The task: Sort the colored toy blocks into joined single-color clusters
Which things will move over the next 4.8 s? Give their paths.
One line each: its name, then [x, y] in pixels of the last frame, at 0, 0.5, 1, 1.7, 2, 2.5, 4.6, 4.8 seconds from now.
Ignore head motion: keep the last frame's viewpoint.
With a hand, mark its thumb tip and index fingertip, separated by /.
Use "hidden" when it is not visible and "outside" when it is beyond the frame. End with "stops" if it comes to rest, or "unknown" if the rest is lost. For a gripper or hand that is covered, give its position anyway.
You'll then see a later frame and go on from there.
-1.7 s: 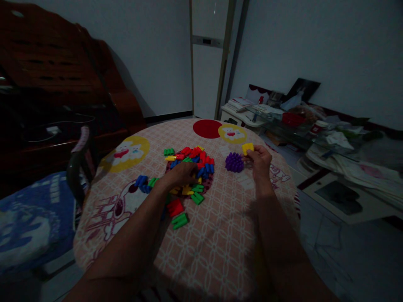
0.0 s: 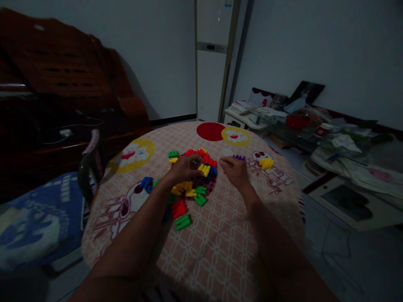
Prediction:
yellow toy block: [204, 169] [224, 157] [262, 161] hidden hidden hidden hidden hidden
yellow toy block: hidden hidden hidden [182, 185] [181, 178] [206, 175] [271, 166] hidden
left hand: [203, 173]/[202, 165] [208, 171]/[209, 161] [204, 167]/[204, 161] [178, 189]/[184, 183] [180, 179]/[182, 179] [208, 172]/[202, 170] [199, 166]/[197, 165] [184, 170]/[184, 169]
right hand: [220, 162]/[218, 164] [230, 157]/[230, 161] [261, 164]/[262, 164] [243, 159]/[243, 162] [235, 160]/[235, 164] [208, 174]/[205, 172] [272, 169]/[273, 164] [279, 167]/[279, 160]

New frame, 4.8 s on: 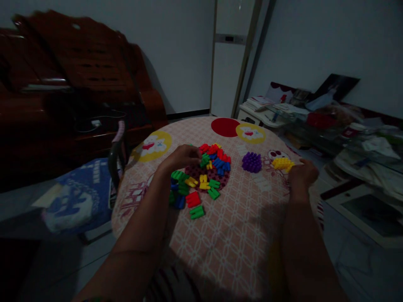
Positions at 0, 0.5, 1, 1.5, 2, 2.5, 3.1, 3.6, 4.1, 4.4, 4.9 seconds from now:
yellow toy block: [191, 182] [192, 183] [228, 161] [230, 163] [257, 153] [293, 166] [290, 166] [289, 166] hidden hidden hidden
yellow toy block: [203, 180] [203, 180] [203, 180] [203, 180] [203, 180] [203, 180] [203, 180] [203, 180] [204, 178] [218, 166] [253, 157]
left hand: [200, 163]/[200, 162] [195, 184]/[196, 180] [229, 165]/[223, 161] [229, 166]/[226, 165] [229, 165]/[232, 164] [227, 165]/[230, 164] [228, 165]/[229, 166] [220, 161]/[221, 161] [202, 182]/[205, 179] [218, 170]/[216, 169] [226, 162]/[221, 165]
right hand: [296, 167]/[297, 160] [286, 159]/[283, 154] [226, 167]/[224, 160] [231, 168]/[230, 162] [254, 155]/[261, 155] [288, 168]/[297, 166] [282, 169]/[294, 166] [287, 165]/[297, 163] [274, 157]/[272, 158] [241, 163]/[240, 161] [255, 159]/[254, 159]

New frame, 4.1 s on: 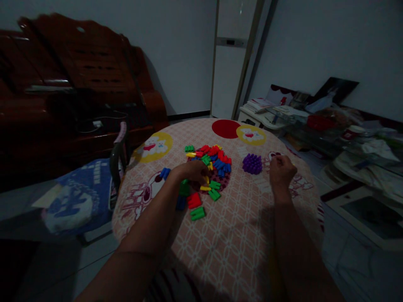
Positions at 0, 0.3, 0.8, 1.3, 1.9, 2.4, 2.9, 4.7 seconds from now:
yellow toy block: [206, 180] [220, 167] [255, 159] [286, 170] hidden hidden hidden hidden
yellow toy block: [191, 154] [191, 154] [191, 154] [192, 155] [193, 156] [213, 159] [226, 168] hidden
left hand: [204, 183]/[207, 180] [220, 171]/[218, 170] [227, 163]/[223, 167] [207, 152]/[205, 154] [193, 157]/[194, 155] [214, 157]/[215, 157] [225, 162]/[224, 162] [231, 162]/[230, 158]
right hand: [275, 159]/[273, 160] [242, 165]/[241, 162] [256, 160]/[256, 161] [287, 169]/[287, 169] [280, 162]/[279, 164] [241, 164]/[239, 163] [227, 174]/[223, 163] unknown

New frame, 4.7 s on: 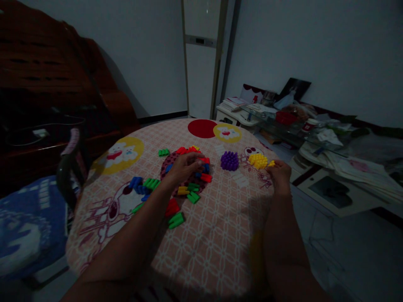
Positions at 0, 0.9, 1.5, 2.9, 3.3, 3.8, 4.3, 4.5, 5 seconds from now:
yellow toy block: [195, 148] [193, 148] [193, 148] [257, 164] hidden hidden hidden hidden hidden
yellow toy block: [183, 191] [183, 191] [183, 191] [183, 191] [183, 191] [187, 182] [205, 172] [211, 168] [232, 165]
green toy block: [193, 188] [193, 188] [193, 188] [193, 188] [193, 188] [194, 176] [207, 179] [213, 180] [213, 180]
left hand: [205, 163]/[206, 159] [187, 146]/[190, 143] [191, 149]/[193, 145] [201, 160]/[203, 155] [182, 177]/[183, 176] [188, 181]/[186, 181] [207, 170]/[204, 170] [212, 172]/[209, 169] [215, 172]/[215, 168]

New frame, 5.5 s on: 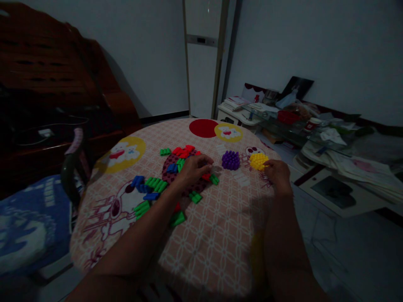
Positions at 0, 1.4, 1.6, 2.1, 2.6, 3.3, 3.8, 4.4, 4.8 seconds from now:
yellow toy block: hidden [205, 164] [208, 163] [252, 155] [249, 160] hidden hidden hidden hidden
left hand: [212, 167]/[213, 165] [203, 159]/[199, 158] [207, 160]/[204, 160] [206, 161]/[207, 159] [206, 162]/[206, 160] [204, 161]/[205, 160] [201, 158]/[201, 157] [173, 156]/[175, 154] [196, 171]/[201, 163]
right hand: [267, 168]/[263, 164] [207, 170]/[205, 161] [207, 167]/[206, 161] [251, 151]/[252, 150] [251, 157]/[252, 155] [246, 160]/[245, 161] [240, 167]/[238, 169] [211, 185]/[204, 179] [226, 178]/[221, 175]

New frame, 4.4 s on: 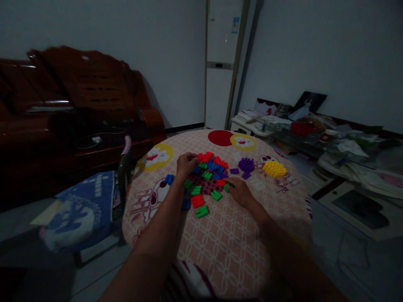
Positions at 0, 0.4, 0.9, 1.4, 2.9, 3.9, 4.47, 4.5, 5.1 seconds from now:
purple toy block: [246, 176] [246, 176] [247, 176] [230, 179] hidden [230, 179] stops
blue toy block: hidden hidden hidden hidden [233, 181] [256, 178] stops
blue toy block: hidden hidden hidden hidden [197, 168] [206, 163] [240, 179] [242, 179] [255, 182]
left hand: [198, 159]/[199, 157] [215, 173]/[220, 167] [206, 173]/[208, 168] [208, 171]/[212, 168] [231, 180]/[232, 178] [204, 167]/[204, 160] [239, 181]/[241, 174] [240, 182]/[242, 174] [249, 183]/[254, 177]
right hand: [229, 186]/[223, 181] [242, 181]/[238, 178] [249, 179]/[248, 172] [237, 183]/[232, 179] [233, 185]/[230, 176] [257, 180]/[259, 181] [267, 177]/[263, 176] [268, 177]/[263, 176] [265, 178]/[261, 179]

